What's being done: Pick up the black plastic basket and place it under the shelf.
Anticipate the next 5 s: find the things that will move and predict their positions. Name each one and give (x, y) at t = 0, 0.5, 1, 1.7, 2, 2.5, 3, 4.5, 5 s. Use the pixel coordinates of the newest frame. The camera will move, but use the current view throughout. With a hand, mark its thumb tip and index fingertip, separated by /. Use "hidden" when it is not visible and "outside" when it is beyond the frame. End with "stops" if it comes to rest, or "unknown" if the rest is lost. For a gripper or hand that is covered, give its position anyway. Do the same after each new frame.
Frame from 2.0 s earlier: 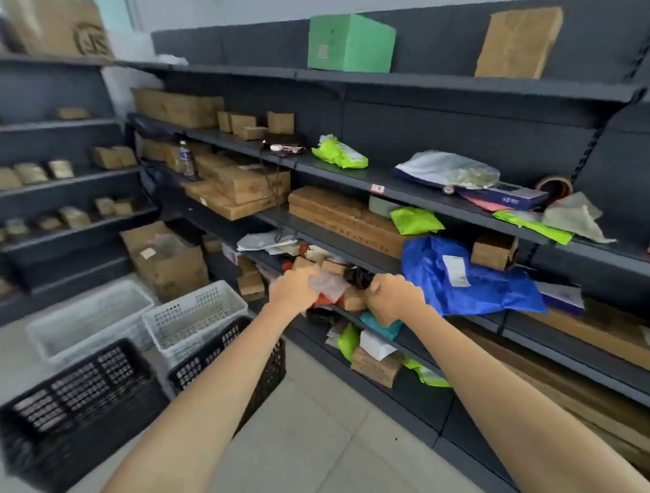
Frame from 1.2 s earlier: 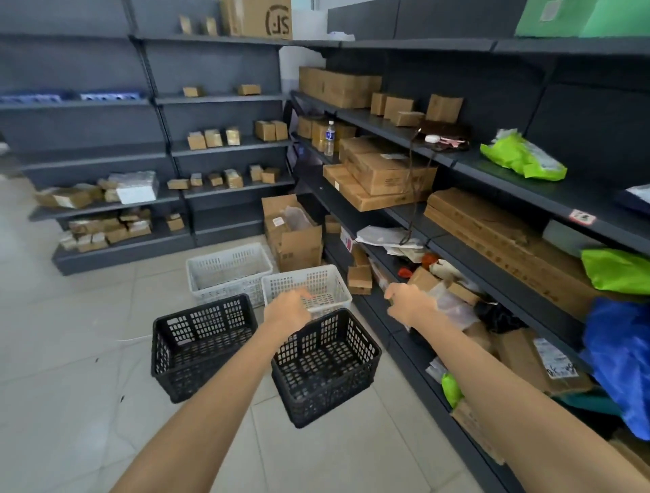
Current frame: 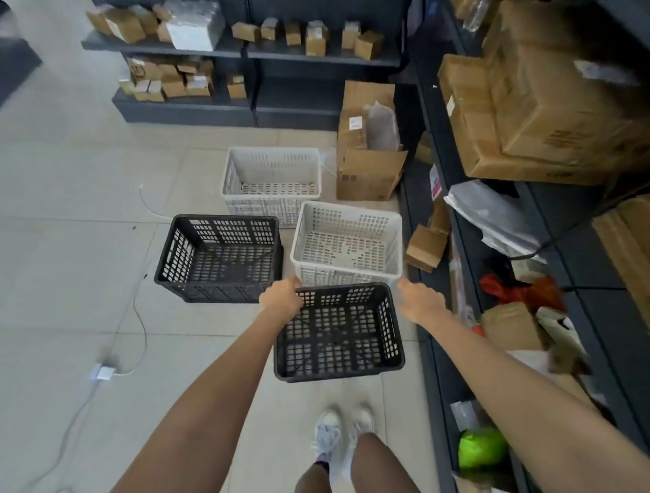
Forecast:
black plastic basket: (339, 332) (339, 332) (339, 332) (338, 331) (336, 317) (350, 326) (383, 447) outside outside
left hand: (295, 298)/(300, 284) (288, 301)/(288, 295) (286, 327)/(281, 317) (281, 326)/(273, 307) (271, 312)/(261, 292) (248, 305)/(245, 275) (272, 372)/(277, 339) outside outside
right hand: (408, 302)/(402, 281) (396, 304)/(395, 299) (389, 322)/(392, 312) (397, 327)/(396, 317) (405, 309)/(405, 300) (453, 329)/(461, 308) outside/(562, 491) outside outside

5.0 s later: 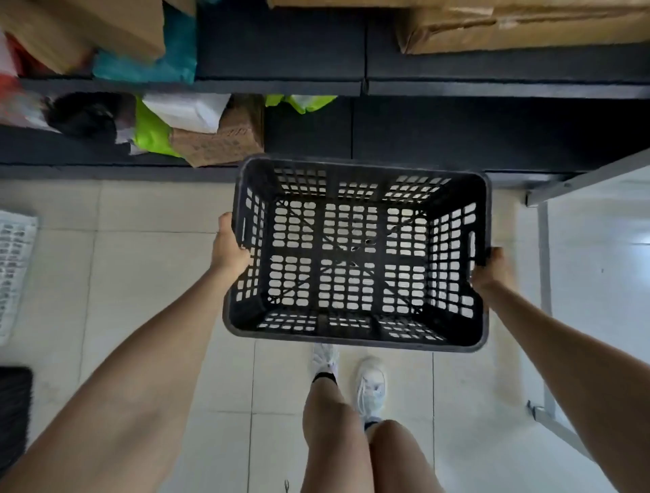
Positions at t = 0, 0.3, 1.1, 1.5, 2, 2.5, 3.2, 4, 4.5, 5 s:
black plastic basket: (357, 254) (347, 255) (352, 260) (346, 247) stops
left hand: (240, 246)/(235, 217) (254, 250)/(250, 227) (283, 232)/(276, 214) (311, 217)/(283, 188) unknown
right hand: (487, 273)/(486, 259) (452, 267)/(451, 255) (445, 259)/(443, 243) (430, 222)/(404, 202) unknown

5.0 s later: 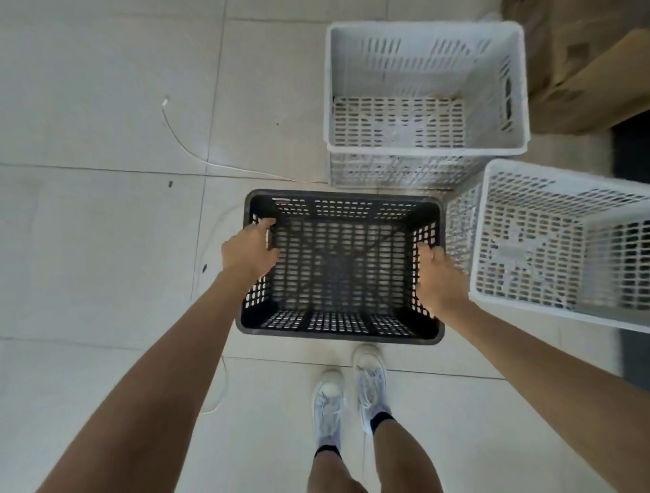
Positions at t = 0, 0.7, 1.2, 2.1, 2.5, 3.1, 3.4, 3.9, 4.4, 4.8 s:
black plastic basket: (341, 266) (338, 274) (329, 267) hidden hidden hidden hidden hidden hidden outside
left hand: (273, 246)/(272, 215) (237, 274)/(229, 236) (167, 249)/(153, 184) unknown
right hand: (423, 285)/(422, 247) (441, 276)/(453, 233) (508, 262)/(536, 189) unknown

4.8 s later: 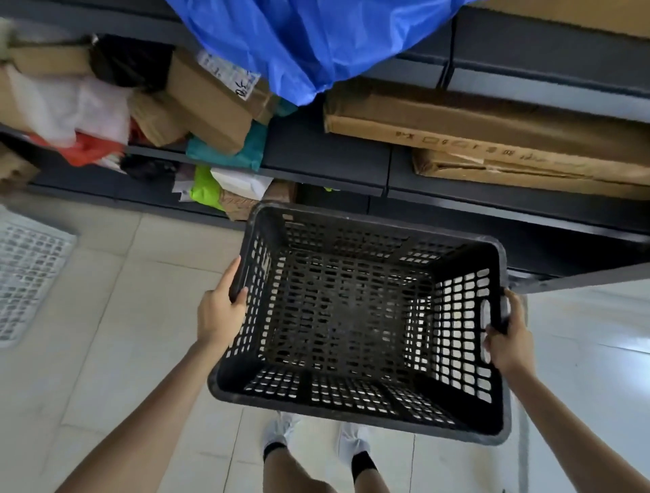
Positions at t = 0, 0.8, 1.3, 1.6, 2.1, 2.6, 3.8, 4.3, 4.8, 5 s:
black plastic basket: (364, 320) (365, 311) (371, 319) (374, 324) (368, 324) (369, 327) (367, 314) (369, 316) (367, 337) (367, 337)
left hand: (245, 289)/(235, 254) (256, 291)/(249, 258) (259, 293)/(252, 261) (259, 303)/(250, 271) (259, 303)/(251, 268) (257, 306)/(251, 271) (262, 285)/(259, 248) (271, 266)/(260, 238) (238, 222)/(242, 207) (73, 170)/(94, 146)
right hand: (498, 341)/(495, 292) (488, 331)/(493, 293) (489, 340)/(495, 302) (488, 347)/(496, 300) (486, 352)/(492, 300) (487, 351)/(495, 301) (487, 347)/(499, 301) (498, 348)/(502, 296) (472, 279)/(457, 255) (368, 198)/(351, 172)

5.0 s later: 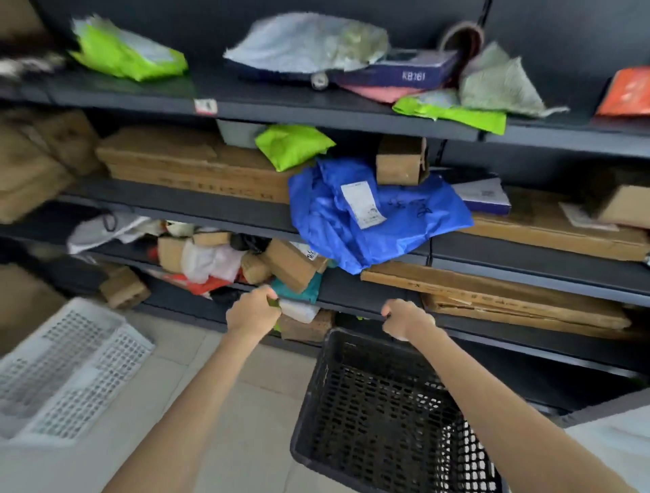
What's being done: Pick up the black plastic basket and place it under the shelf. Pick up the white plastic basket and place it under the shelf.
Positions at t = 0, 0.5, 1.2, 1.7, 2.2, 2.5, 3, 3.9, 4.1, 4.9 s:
white plastic basket: (69, 371) (69, 371) (69, 371) (69, 371) (69, 371) (69, 371) (69, 371) (83, 377) (70, 371) outside
left hand: (272, 307)/(276, 297) outside outside outside outside outside outside outside outside outside
right hand: (391, 325)/(382, 312) (64, 314)/(76, 306) outside outside outside (42, 314)/(43, 312) (91, 320)/(89, 309) (68, 303)/(60, 296) (59, 294)/(51, 286) outside

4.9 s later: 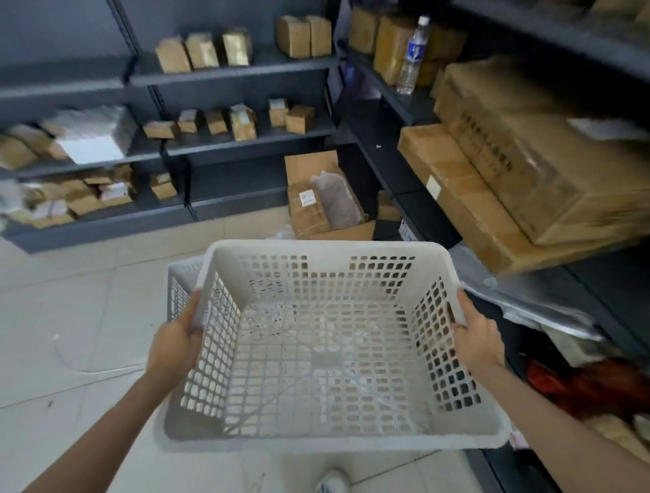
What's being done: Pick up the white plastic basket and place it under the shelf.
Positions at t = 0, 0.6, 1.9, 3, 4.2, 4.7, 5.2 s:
white plastic basket: (330, 348) outside hidden hidden hidden hidden hidden
left hand: (194, 326)/(193, 287) (219, 448)/(236, 381) unknown
right hand: (460, 323)/(462, 287) outside unknown

